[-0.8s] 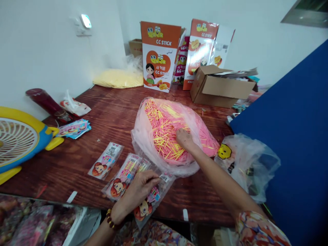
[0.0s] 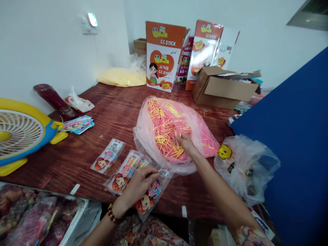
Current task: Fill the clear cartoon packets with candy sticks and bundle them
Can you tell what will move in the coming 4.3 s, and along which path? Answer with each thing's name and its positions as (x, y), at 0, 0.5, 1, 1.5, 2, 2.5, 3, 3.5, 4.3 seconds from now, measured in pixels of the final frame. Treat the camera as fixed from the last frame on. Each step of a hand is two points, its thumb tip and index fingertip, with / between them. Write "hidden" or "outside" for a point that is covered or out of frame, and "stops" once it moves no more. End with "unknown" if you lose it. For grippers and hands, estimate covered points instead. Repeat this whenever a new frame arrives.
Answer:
clear cartoon packet: (152, 193) (154, 189) (160, 172) (159, 169) (163, 161) (165, 153) (163, 151) (162, 149) (158, 153)
bunch of candy sticks: (176, 139) (174, 142) (186, 134) (173, 138) (173, 138) (170, 145) hidden hidden hidden
left hand: (159, 174)/(159, 180) (159, 170)/(158, 177) (164, 155)/(164, 161) (165, 154)/(165, 157) (167, 147)/(167, 149) (169, 141)/(170, 142) (165, 140)/(168, 140) (166, 148)/(165, 146) (164, 153)/(164, 150)
right hand: (175, 134)/(176, 138) (172, 142)/(174, 143) (186, 131)/(186, 128) (174, 139)/(172, 139) (180, 131)/(174, 126) (179, 140)/(179, 141) (175, 139)/(175, 140) (173, 136)/(173, 137) (168, 136)/(169, 138)

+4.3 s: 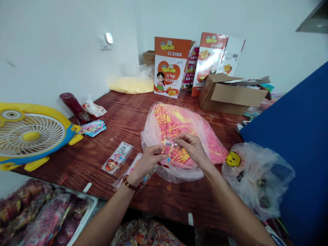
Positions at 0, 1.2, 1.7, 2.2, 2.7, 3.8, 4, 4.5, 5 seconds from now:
clear cartoon packet: (166, 154) (159, 166) (148, 164) (130, 174) (125, 171) stops
clear cartoon packet: (117, 158) (117, 158) (117, 158) (117, 158) (118, 156) (114, 154) (114, 153) (134, 164) (149, 171)
bunch of candy sticks: hidden hidden hidden hidden hidden hidden hidden (183, 140) (177, 149)
left hand: (170, 157)/(170, 154) (167, 161)/(168, 159) (154, 165)/(153, 162) (126, 173)/(127, 168) (118, 156)/(117, 153) unknown
right hand: (175, 141)/(176, 142) (167, 152)/(169, 154) (160, 146)/(161, 149) (146, 160)/(145, 159) (149, 159)/(148, 158) (184, 143)/(182, 142) (185, 143)/(183, 142) (183, 141)/(183, 142) (175, 150)/(175, 149)

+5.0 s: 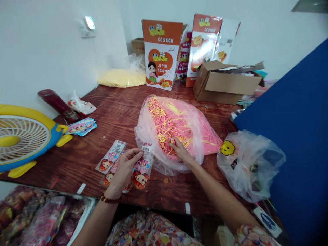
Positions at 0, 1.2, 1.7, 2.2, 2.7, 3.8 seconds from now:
clear cartoon packet: (143, 167) (162, 155) (151, 156) (154, 168) (150, 173) (153, 160)
bunch of candy sticks: (172, 142) hidden (170, 144) (174, 145) (164, 148) (157, 150)
left hand: (144, 154)/(144, 152) (168, 142)/(169, 143) (154, 141)/(153, 140) (160, 153)/(157, 157) (157, 155)/(155, 163) (158, 151)/(160, 153)

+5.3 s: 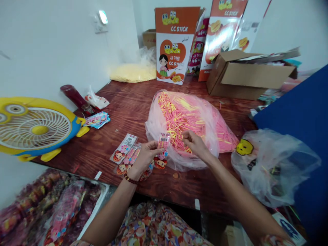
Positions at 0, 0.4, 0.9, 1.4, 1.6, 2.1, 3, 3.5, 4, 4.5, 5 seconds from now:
clear cartoon packet: (162, 152) (166, 154) (165, 155) (162, 154) (163, 154) (130, 158) (128, 161) stops
clear cartoon packet: (124, 148) (124, 148) (124, 148) (124, 148) (124, 148) (124, 148) (121, 145) (114, 147) (143, 162) (170, 170) (166, 174)
yellow candy stick: (182, 137) (180, 127) (173, 136) (167, 141) hidden hidden hidden hidden hidden hidden hidden
left hand: (166, 149)/(165, 147) (169, 153)/(167, 153) (169, 153)/(169, 152) (168, 151)/(167, 151) (167, 153)/(167, 152) (120, 156)/(121, 153) (117, 138)/(117, 135) (115, 139)/(115, 141) (153, 147)/(150, 152) (180, 155)/(174, 162) (173, 158)/(171, 166)
right hand: (183, 140)/(181, 137) (183, 123)/(183, 118) (176, 130)/(178, 128) (170, 140)/(169, 143) (169, 142)/(170, 143) (139, 144)/(138, 143) (135, 158)/(134, 156) (131, 146)/(130, 141) (157, 143)/(157, 146) (189, 132)/(189, 137) (192, 127)/(190, 127)

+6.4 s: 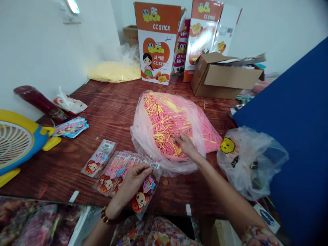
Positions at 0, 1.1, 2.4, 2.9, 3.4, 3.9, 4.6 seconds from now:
clear cartoon packet: (146, 189) (144, 191) (146, 191) (146, 182) (143, 183) (146, 171) (139, 161)
bunch of candy sticks: (177, 137) hidden (172, 147) (178, 141) (164, 148) (152, 147) (145, 149)
left hand: (153, 168)/(152, 177) (149, 170)/(147, 178) (152, 171)/(149, 179) (152, 164)/(152, 171) (150, 163)/(151, 169) (149, 157)/(151, 157) (140, 150)/(144, 150)

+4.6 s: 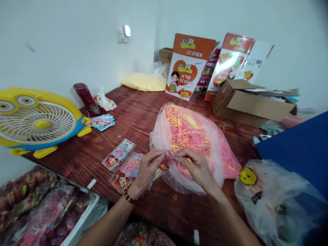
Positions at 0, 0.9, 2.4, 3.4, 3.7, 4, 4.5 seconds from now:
clear cartoon packet: (163, 165) (163, 165) (127, 169) stops
clear cartoon packet: (118, 154) (118, 154) (119, 152) (116, 147) (137, 165) (154, 184) (156, 185)
left hand: (165, 156)/(168, 156) (168, 162)/(167, 159) (120, 145)/(118, 145) (119, 136)/(117, 135) (144, 151)/(141, 151) (161, 166)/(159, 170) (163, 168)/(160, 172)
right hand: (177, 156)/(178, 160) (167, 157)/(168, 158) (160, 167)/(156, 166) (202, 148)/(200, 148) (198, 154)/(196, 155) (194, 155)/(192, 157) (187, 154)/(187, 154)

